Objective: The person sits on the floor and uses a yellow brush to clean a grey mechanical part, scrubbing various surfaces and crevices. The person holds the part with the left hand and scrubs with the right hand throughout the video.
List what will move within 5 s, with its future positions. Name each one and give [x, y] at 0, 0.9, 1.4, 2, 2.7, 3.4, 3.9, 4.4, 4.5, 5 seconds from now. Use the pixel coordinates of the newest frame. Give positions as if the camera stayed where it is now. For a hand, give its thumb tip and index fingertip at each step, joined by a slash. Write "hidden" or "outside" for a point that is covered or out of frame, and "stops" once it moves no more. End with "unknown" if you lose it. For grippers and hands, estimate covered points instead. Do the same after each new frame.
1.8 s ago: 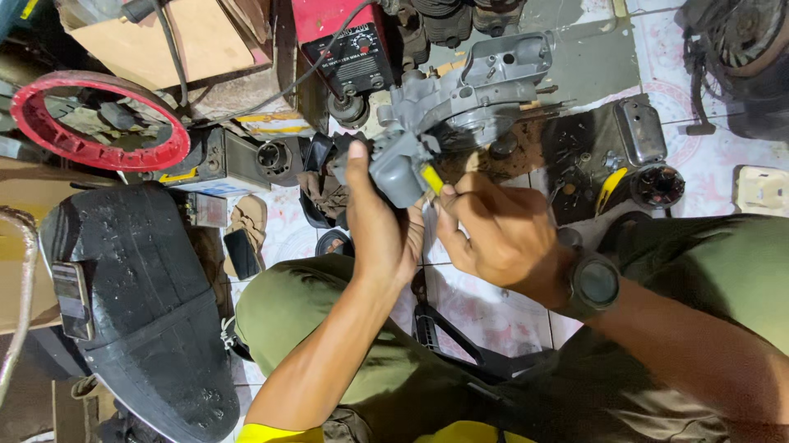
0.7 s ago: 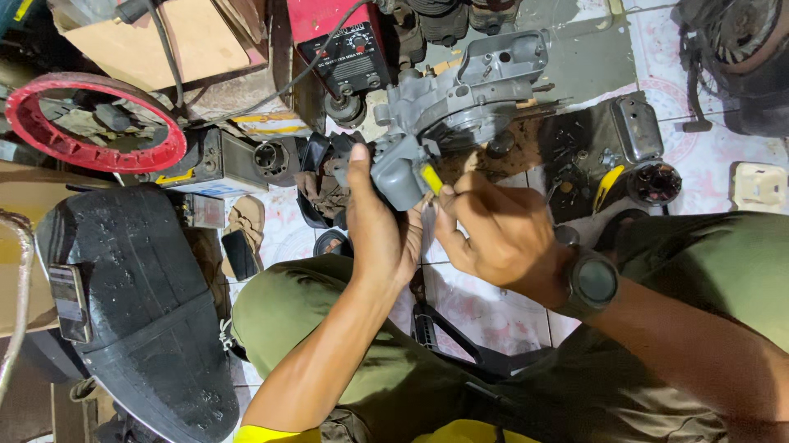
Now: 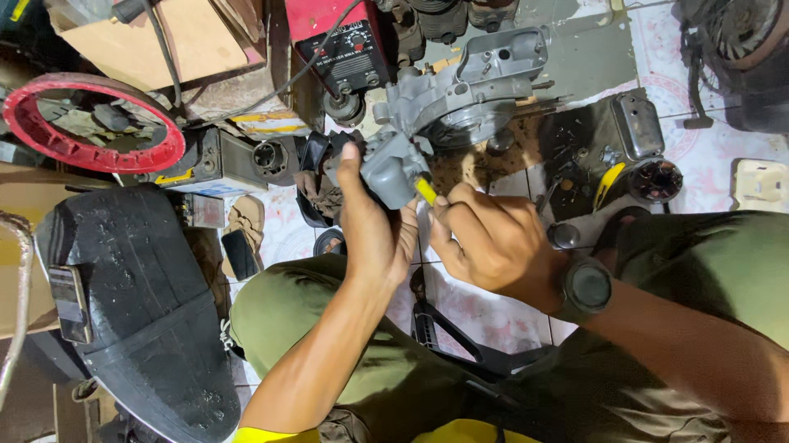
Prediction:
grey mechanical part: [391, 171] [410, 181] [404, 175] [419, 176] [418, 193] [424, 203] stops
yellow brush: [434, 201] [451, 214] [460, 226] [515, 154] [493, 187] [523, 168] [508, 183] [514, 173] [509, 180] [505, 182]
left hand: [352, 151]/[381, 157] [380, 165]/[406, 174] [362, 153]/[390, 155] [379, 151]/[424, 166] [378, 164]/[431, 175] [394, 160]/[416, 174] [389, 161]/[397, 184] [389, 163]/[397, 179] [388, 163]/[386, 192] [390, 166]/[395, 177]
right hand: [438, 206]/[451, 229] [449, 211]/[446, 220] [457, 238]/[465, 243] [518, 165]/[514, 146] [474, 187]/[475, 174] [483, 200]/[485, 201] [462, 217]/[473, 219] [473, 207]/[481, 203] [463, 215]/[468, 208] [466, 219]/[467, 210]

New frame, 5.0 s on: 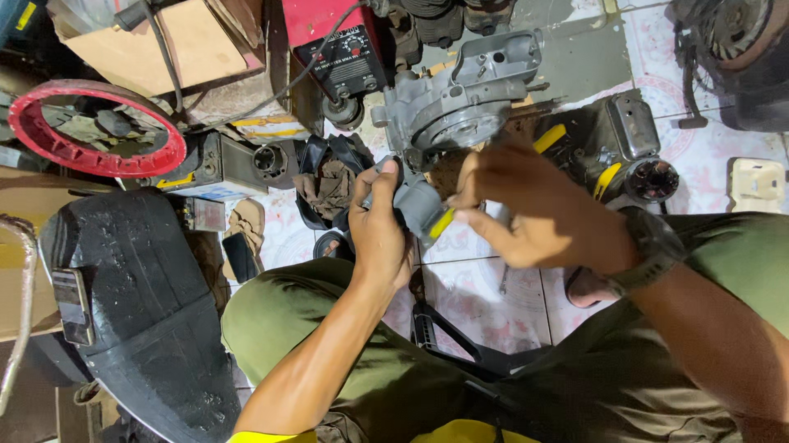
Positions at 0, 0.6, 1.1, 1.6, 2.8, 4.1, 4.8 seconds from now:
grey mechanical part: [415, 203] [415, 202] [414, 201] [414, 202] [410, 202] [432, 173] [415, 190]
yellow brush: [498, 181] [486, 197] [502, 179] [486, 199] [500, 183] [537, 159] [517, 154]
left hand: [387, 167]/[392, 178] [386, 168]/[390, 177] [384, 168]/[385, 177] [386, 168]/[387, 180] [380, 168]/[381, 185] [398, 125]/[430, 126] [377, 152]/[409, 145]
right hand: [460, 218]/[461, 209] [450, 230]/[459, 224] [466, 209]/[471, 203] [450, 232]/[457, 226] [459, 221]/[471, 214] [483, 189]/[502, 167] [450, 197]/[484, 181]

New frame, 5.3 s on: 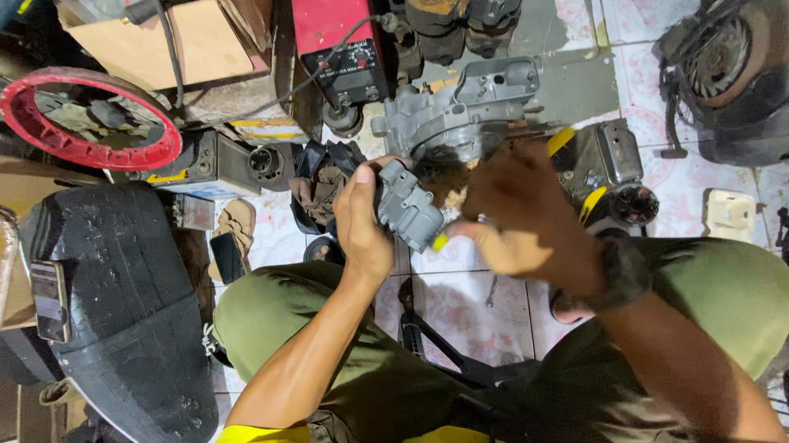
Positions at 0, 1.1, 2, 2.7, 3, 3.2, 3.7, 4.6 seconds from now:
grey mechanical part: [408, 207] [413, 221] [421, 223] stops
yellow brush: [503, 190] [508, 182] [503, 189] [500, 188] [506, 184] [493, 202] [507, 184] [507, 185]
left hand: [360, 173]/[404, 167] [377, 190]/[414, 184] [390, 193]/[421, 183] stops
right hand: [446, 225]/[481, 220] [450, 211]/[479, 211] [454, 215]/[462, 231] [449, 219]/[463, 226] [447, 213]/[477, 220] [441, 235]/[475, 235] [445, 217]/[488, 213] [446, 225]/[488, 215]

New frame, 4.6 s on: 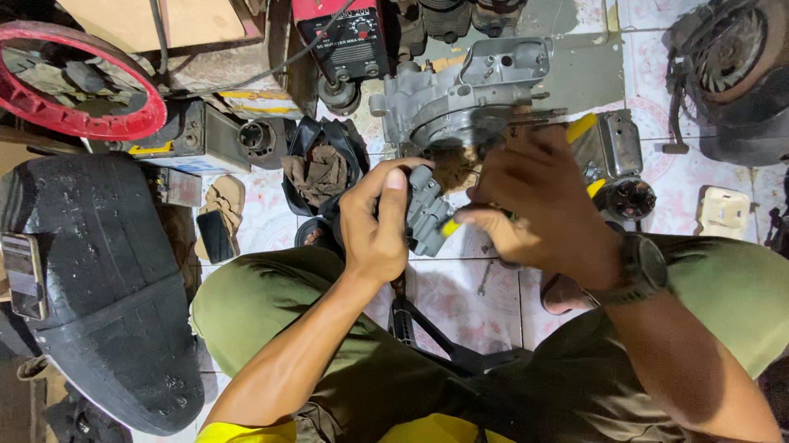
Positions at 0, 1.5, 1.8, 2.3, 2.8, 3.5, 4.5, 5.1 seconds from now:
yellow brush: [519, 175] [525, 176] [531, 173] [523, 180] [521, 183] [524, 174] [515, 181] [505, 185]
right hand: [451, 214]/[496, 205] [459, 196]/[495, 212] [462, 196]/[486, 209] [451, 214]/[493, 221] [449, 220]/[491, 224] [457, 205]/[492, 208] [453, 212]/[480, 219] [440, 220]/[472, 218]

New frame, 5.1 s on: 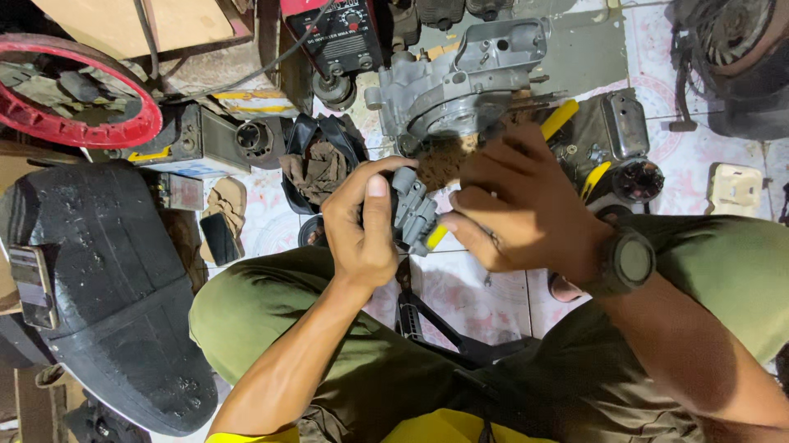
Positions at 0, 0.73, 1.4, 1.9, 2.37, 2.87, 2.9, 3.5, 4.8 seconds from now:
grey mechanical part: [413, 212] [417, 211] [417, 214] [415, 215] [416, 215] [417, 214] [418, 215] [418, 219] [423, 227]
yellow brush: [502, 175] [491, 188] [491, 190] [516, 163] [498, 184] [510, 176] [510, 177] [515, 172] [515, 168]
left hand: [375, 182]/[414, 169] [379, 180]/[414, 168] [384, 181]/[416, 170] [381, 184]/[417, 171] [382, 184]/[415, 171] [386, 186]/[418, 172] [386, 186]/[419, 172] [387, 191]/[420, 176] [393, 195]/[430, 183]
right hand: [436, 214]/[469, 211] [436, 223]/[473, 223] [435, 233]/[475, 226] [453, 205]/[491, 203] [438, 222]/[471, 219] [444, 221]/[486, 219] [445, 220]/[488, 220] [455, 214]/[481, 219] [447, 208]/[485, 208]

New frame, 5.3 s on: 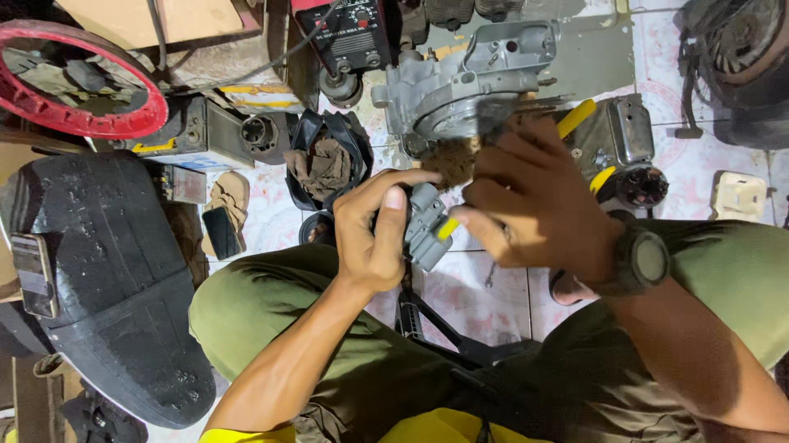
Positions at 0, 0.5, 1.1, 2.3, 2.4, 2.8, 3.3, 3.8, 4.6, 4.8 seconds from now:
grey mechanical part: [427, 228] [428, 228] [422, 225] [420, 224] [417, 223] [422, 225] [419, 224] [416, 222] [425, 213] [421, 208]
yellow brush: [517, 170] [518, 168] [532, 154] [523, 164] [522, 163] [515, 171] [520, 166] [545, 142] [517, 168] [528, 164]
left hand: [396, 192]/[436, 182] [399, 188]/[439, 181] [390, 178]/[433, 178] [386, 177]/[432, 177] [381, 176]/[428, 176] [388, 177]/[434, 177] [386, 178]/[431, 178] [382, 171]/[431, 175] [388, 159]/[432, 170] [375, 153]/[423, 163]
right hand: [450, 204]/[488, 207] [453, 206]/[491, 207] [463, 190]/[487, 186] [451, 199]/[490, 194] [451, 196]/[488, 190] [449, 205]/[480, 200] [447, 202]/[483, 197] [477, 168]/[502, 169] [456, 194]/[472, 185] [461, 179]/[478, 187]

